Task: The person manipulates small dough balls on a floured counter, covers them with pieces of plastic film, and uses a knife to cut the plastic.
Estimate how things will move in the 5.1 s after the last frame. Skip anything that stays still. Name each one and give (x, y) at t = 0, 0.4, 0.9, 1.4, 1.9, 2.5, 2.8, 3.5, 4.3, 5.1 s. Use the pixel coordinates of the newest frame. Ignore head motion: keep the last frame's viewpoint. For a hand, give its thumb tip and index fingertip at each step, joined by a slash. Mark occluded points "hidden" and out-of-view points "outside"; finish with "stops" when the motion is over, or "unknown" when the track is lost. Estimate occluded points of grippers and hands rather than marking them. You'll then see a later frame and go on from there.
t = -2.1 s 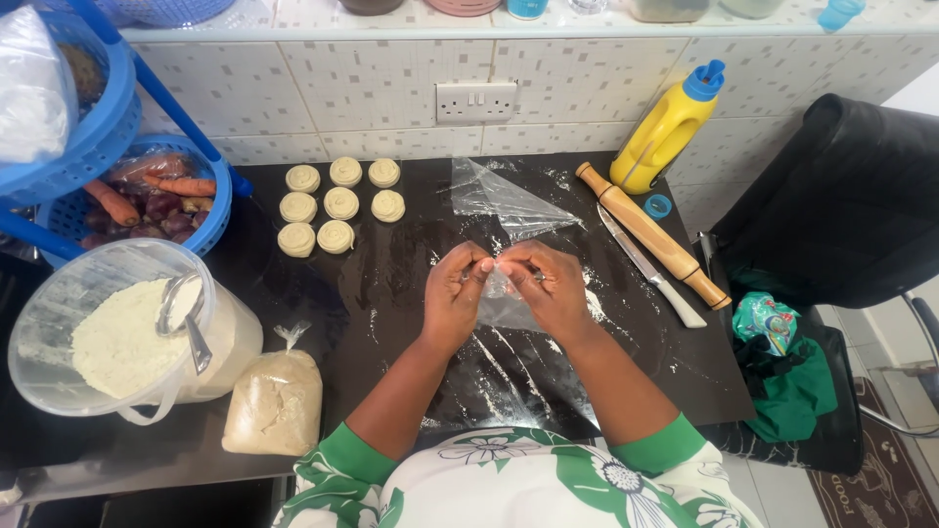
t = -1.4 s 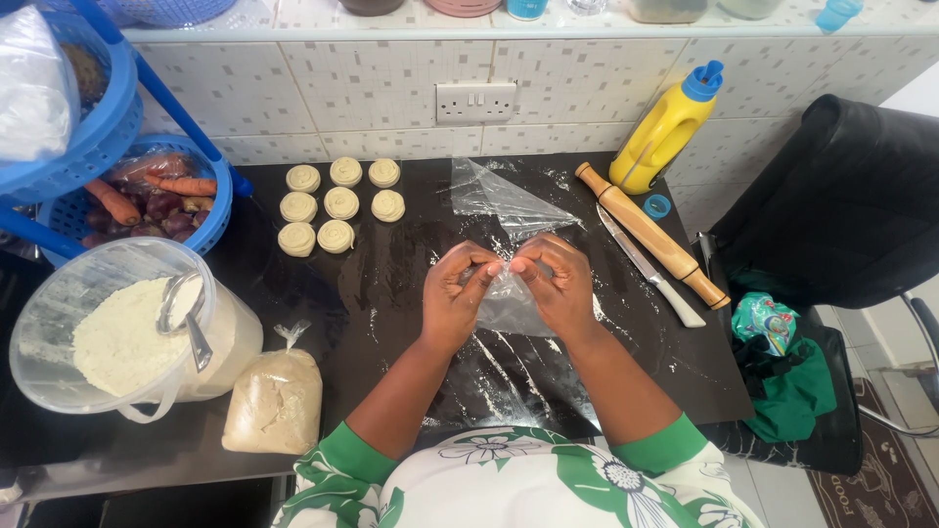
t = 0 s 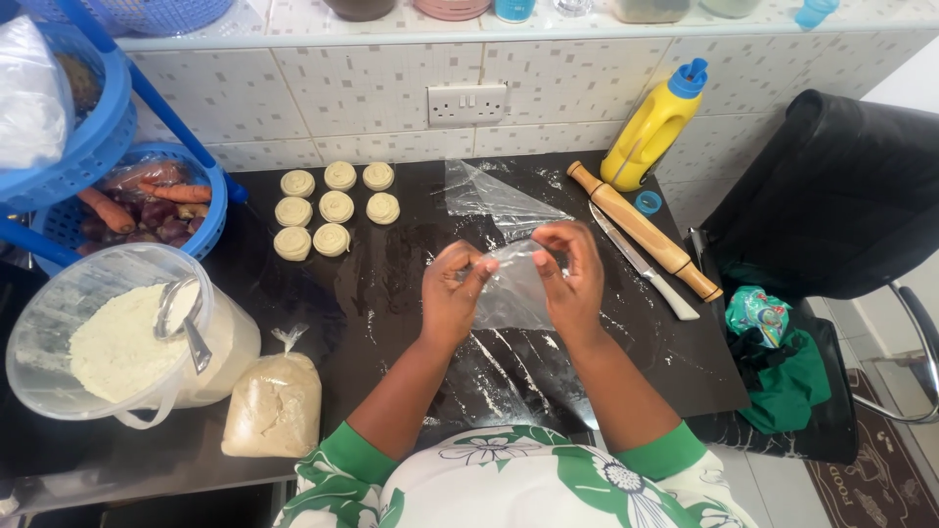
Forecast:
clear plastic bag: (512, 290) (495, 296) (485, 320) (529, 252) (539, 254) (519, 319) (504, 314) (507, 312) (512, 332) (500, 325)
left hand: (497, 262)/(487, 274) (474, 250)/(488, 259) (481, 274)/(490, 257) (462, 244)/(475, 235) (471, 247)/(472, 246) (506, 280)/(503, 269) (496, 273)/(497, 267) (515, 287)/(510, 276) (520, 295)/(500, 288) (522, 301)/(498, 292)
right hand: (534, 250)/(538, 238) (498, 266)/(509, 260) (500, 266)/(508, 262) (568, 229)/(571, 205) (699, 209)/(697, 204) (511, 281)/(523, 269) (511, 278)/(518, 268) (524, 267)/(534, 272) (514, 295)/(516, 276) (512, 288)/(520, 281)

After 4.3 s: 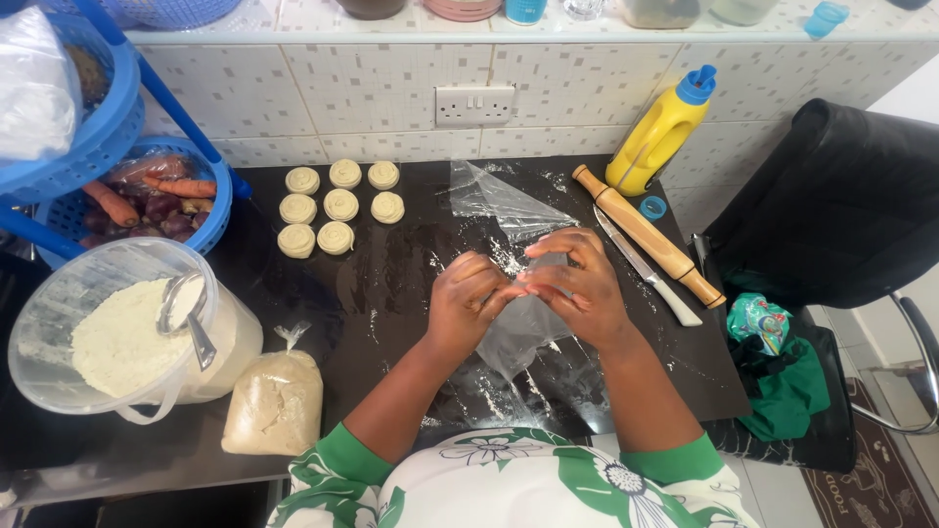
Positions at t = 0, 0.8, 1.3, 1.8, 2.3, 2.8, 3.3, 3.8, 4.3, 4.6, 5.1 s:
clear plastic bag: (518, 330) (506, 323) (500, 312) (508, 305) (503, 306) (503, 306) (498, 305) (498, 302) (502, 295) (505, 300) (512, 297)
left hand: (527, 294)/(507, 286) (528, 299)/(504, 290) (472, 248)/(472, 256) (502, 268)/(501, 273) (506, 269)/(506, 273) (506, 270)/(507, 270) (497, 262)/(501, 266) (503, 266)/(502, 270) (508, 268)/(508, 271) stops
right hand: (521, 294)/(524, 274) (519, 286)/(527, 280) (526, 266)/(533, 266) (518, 267)/(523, 264) stops

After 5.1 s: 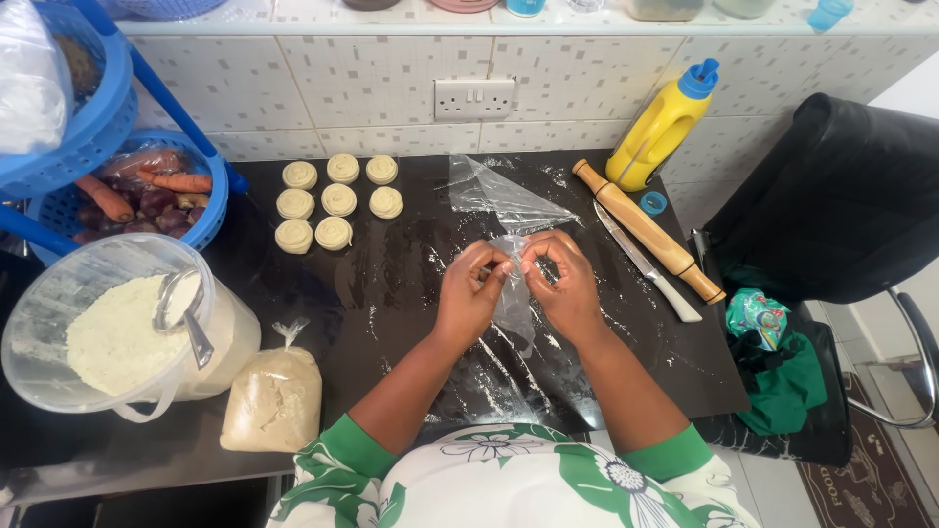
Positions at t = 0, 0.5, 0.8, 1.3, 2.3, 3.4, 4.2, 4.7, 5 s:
clear plastic bag: (512, 293) (499, 294) (504, 258) (464, 264) (530, 243) (491, 228) (456, 224) (373, 181) (418, 194)
white-handled knife: (647, 267) (647, 267) (647, 267) (647, 267) (647, 267) (647, 267) (584, 259) (524, 291) (505, 278)
left hand: (511, 265)/(506, 268) (498, 252)/(494, 252) (496, 251)/(494, 252) (521, 284)/(519, 281) (489, 263)/(500, 257) (421, 215)/(426, 210) (403, 195)/(404, 190) (303, 159)/(327, 140) (350, 167)/(368, 165)
right hand: (520, 267)/(527, 262) (530, 274)/(517, 257) (522, 284)/(506, 256) (516, 271)/(502, 262) (610, 222)/(521, 208) (639, 245)/(600, 222) (600, 288)/(586, 288) (548, 312)/(536, 326) (523, 301)/(507, 309)

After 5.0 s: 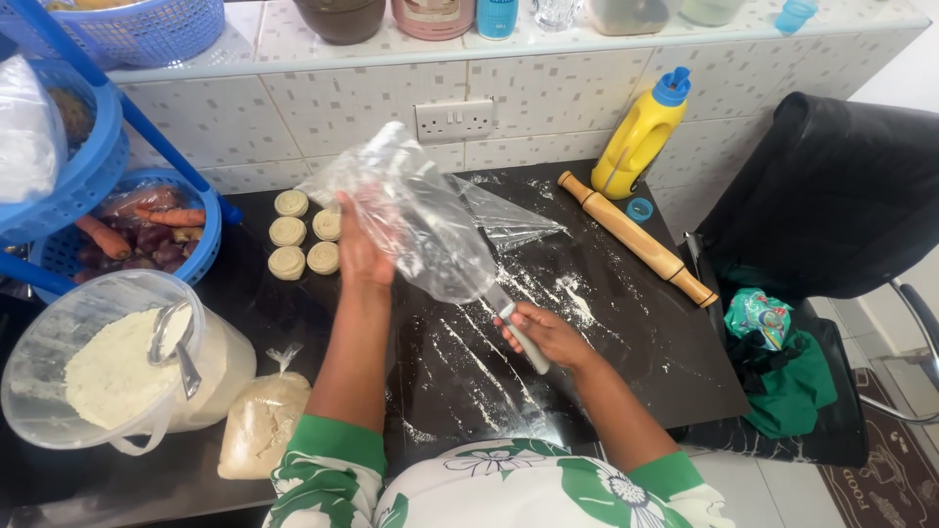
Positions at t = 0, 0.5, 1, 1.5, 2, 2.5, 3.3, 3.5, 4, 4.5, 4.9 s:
clear plastic bag: (406, 216) (452, 233) (473, 243) (448, 250) (393, 235) (415, 255) (471, 307) (479, 315) (431, 273) (436, 265) (445, 269)
white-handled knife: (491, 293) (481, 269) (500, 247) (508, 268) (542, 262) (533, 281) (508, 284) (501, 256) (583, 253) (584, 298) (591, 301)
left hand: (338, 194)/(357, 190) (426, 222)/(433, 216) (431, 253)/(443, 252) (376, 236)/(369, 225) (336, 216)/(349, 209) (363, 207)/(382, 204) (462, 261)/(473, 273) (467, 269)/(471, 278) (397, 238)/(414, 247) (405, 239)/(423, 249) (411, 240)/(430, 249)
right hand: (514, 315)/(499, 323) (501, 300)/(488, 307) (516, 281)/(507, 291) (527, 303)/(515, 306) (564, 293)/(548, 293) (556, 305)/(539, 302) (540, 306)/(531, 310) (545, 296)/(540, 303) (598, 283)/(595, 285) (578, 304)/(586, 288) (486, 274)/(487, 264)

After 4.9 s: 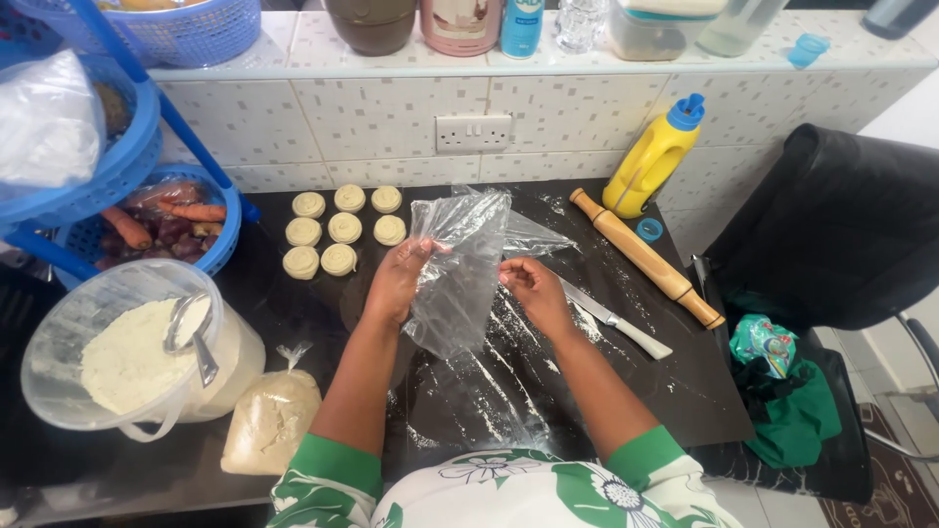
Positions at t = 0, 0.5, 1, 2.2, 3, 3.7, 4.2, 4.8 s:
clear plastic bag: (459, 271) (458, 309) (421, 303) (343, 213) (363, 223) (351, 229) stops
left hand: (428, 241)/(445, 252) (359, 285)/(403, 280) (410, 281)/(409, 278) (256, 188)/(251, 188) (312, 199)/(304, 188) (277, 233)/(266, 230) (290, 244)/(269, 249) (275, 252)/(268, 254)
right hand: (499, 279)/(499, 269) (480, 280)/(478, 270) (446, 283)/(441, 275) (411, 186)/(410, 188) (407, 182)/(403, 176) (388, 226)/(388, 215) (370, 282)/(366, 260) (393, 227)/(395, 217)

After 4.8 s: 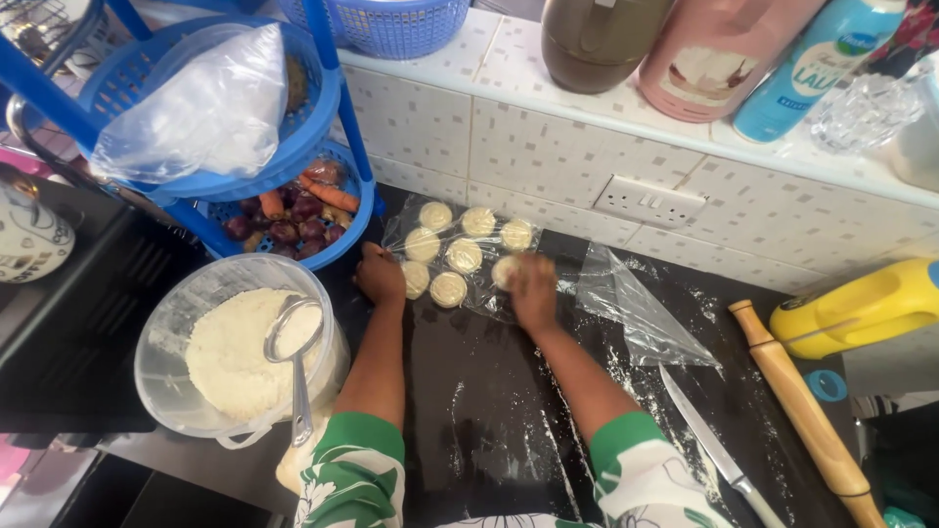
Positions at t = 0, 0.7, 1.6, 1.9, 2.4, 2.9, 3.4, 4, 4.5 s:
triangular clear plastic piece: (638, 311) (638, 311) (638, 311) (638, 311) (630, 303) (632, 303) (635, 347) (646, 446) (667, 475)
left hand: (388, 252)/(381, 252) (523, 270)/(517, 245) (504, 237)/(492, 212) (502, 238)/(491, 222) (561, 308)/(561, 299) (577, 332)/(577, 321) (647, 372)/(635, 335) (624, 358)/(615, 361) (659, 399)/(654, 389)
right hand: (511, 269)/(517, 259) (554, 224)/(554, 208) (566, 246)/(566, 235) (628, 311)/(638, 298) (655, 346)/(673, 326) (689, 324)/(690, 321) (699, 326)/(696, 323) (685, 397)/(683, 378) (667, 396)/(664, 402)

